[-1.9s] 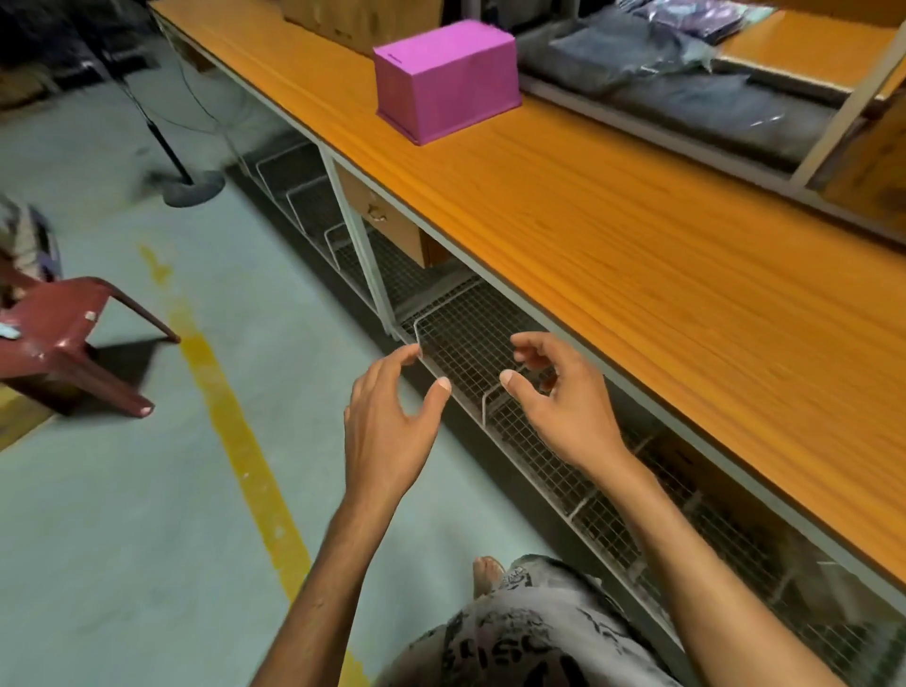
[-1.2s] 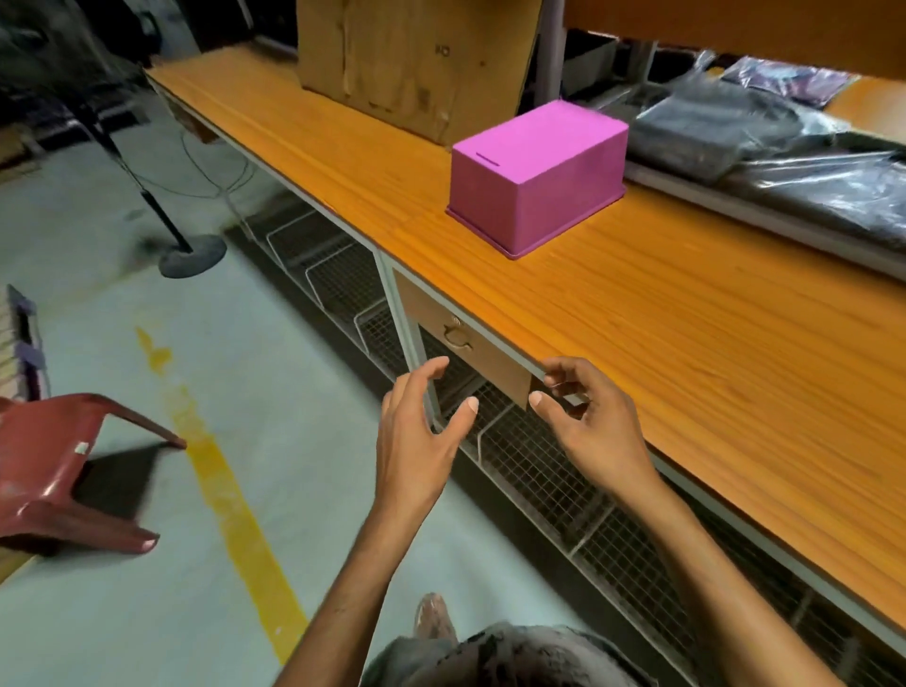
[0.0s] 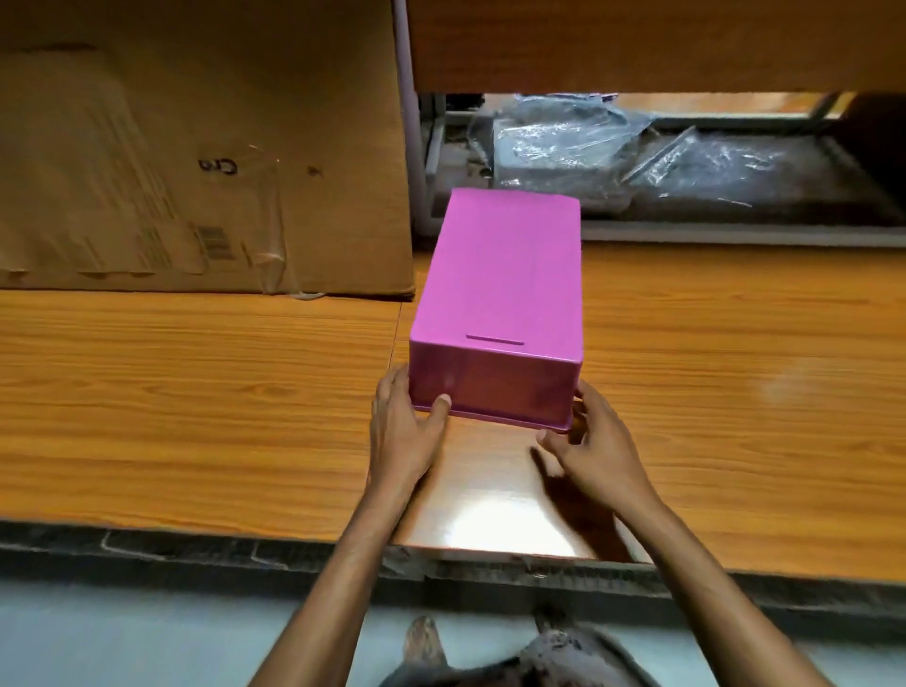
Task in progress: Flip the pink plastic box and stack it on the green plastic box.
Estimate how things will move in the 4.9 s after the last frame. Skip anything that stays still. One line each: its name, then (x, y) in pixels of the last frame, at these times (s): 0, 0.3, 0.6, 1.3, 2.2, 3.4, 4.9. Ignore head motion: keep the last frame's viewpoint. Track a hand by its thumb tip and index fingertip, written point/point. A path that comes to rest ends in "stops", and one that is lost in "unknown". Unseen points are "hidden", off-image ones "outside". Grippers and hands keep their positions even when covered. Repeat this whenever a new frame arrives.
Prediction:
pink plastic box: (498, 305) (498, 300) (527, 211) (576, 276) (495, 294) (699, 419) outside
left hand: (440, 400)/(408, 366) (413, 369)/(400, 330) (397, 255)/(388, 222) (449, 245)/(448, 220) (400, 290)/(409, 266) (595, 394)/(611, 340) outside
right hand: (540, 437)/(550, 379) (536, 418)/(559, 354) (624, 323)/(641, 227) (719, 270)/(744, 227) (578, 308)/(582, 244) (842, 574)/(873, 495) unknown

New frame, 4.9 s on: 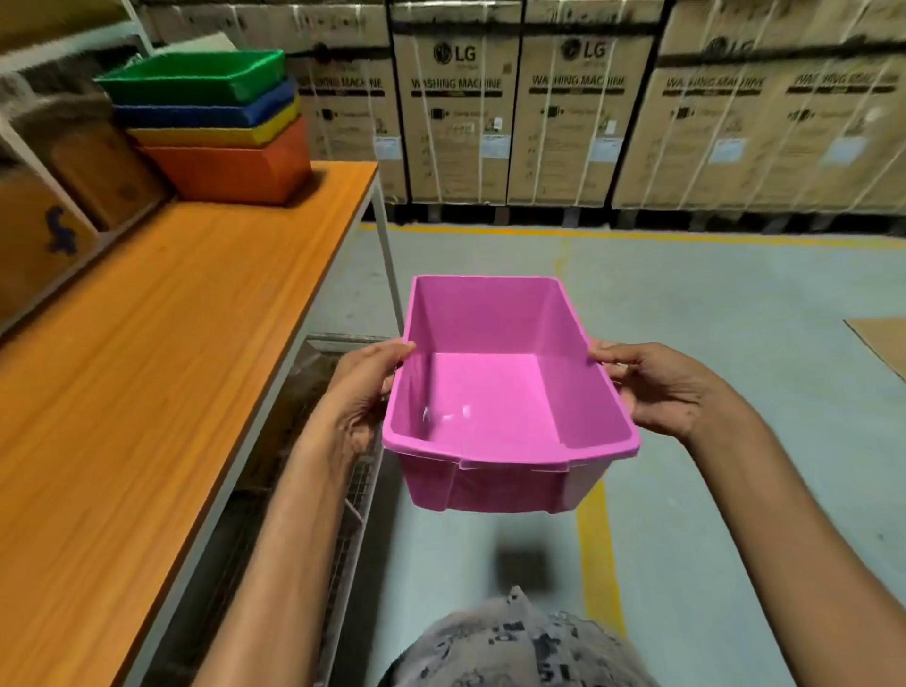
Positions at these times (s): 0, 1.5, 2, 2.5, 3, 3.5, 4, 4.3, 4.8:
pink plastic box: (503, 392) outside outside outside (204, 8) (216, 52) (218, 46) (206, 14) outside
left hand: (415, 351)/(422, 353) outside outside outside outside (177, 51)/(176, 59) (175, 40)/(173, 46) outside outside
right hand: (581, 360)/(566, 348) outside outside outside outside (237, 37)/(230, 34) (233, 26)/(229, 17) outside outside

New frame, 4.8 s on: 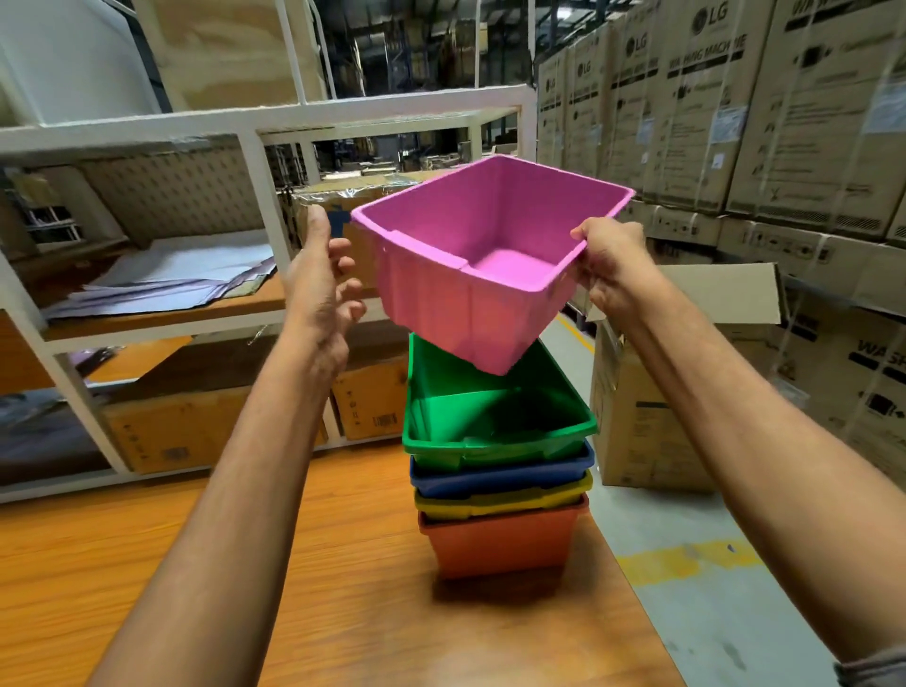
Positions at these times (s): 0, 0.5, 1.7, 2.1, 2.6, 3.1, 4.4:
pink plastic box: (488, 259) (472, 263) (468, 227) (479, 253) (473, 300) (473, 309) (487, 368)
left hand: (321, 212)/(358, 247) (394, 271)/(378, 270) (357, 237)/(336, 248) (367, 228)/(382, 221) (389, 284)/(389, 260) (395, 285)/(394, 285) (412, 355)/(409, 356)
right hand: (576, 241)/(583, 230) (531, 269)/(563, 262) (569, 183)/(575, 175) (567, 231)/(565, 218) (550, 249)/(531, 232) (551, 264)/(544, 249) (548, 339)/(547, 339)

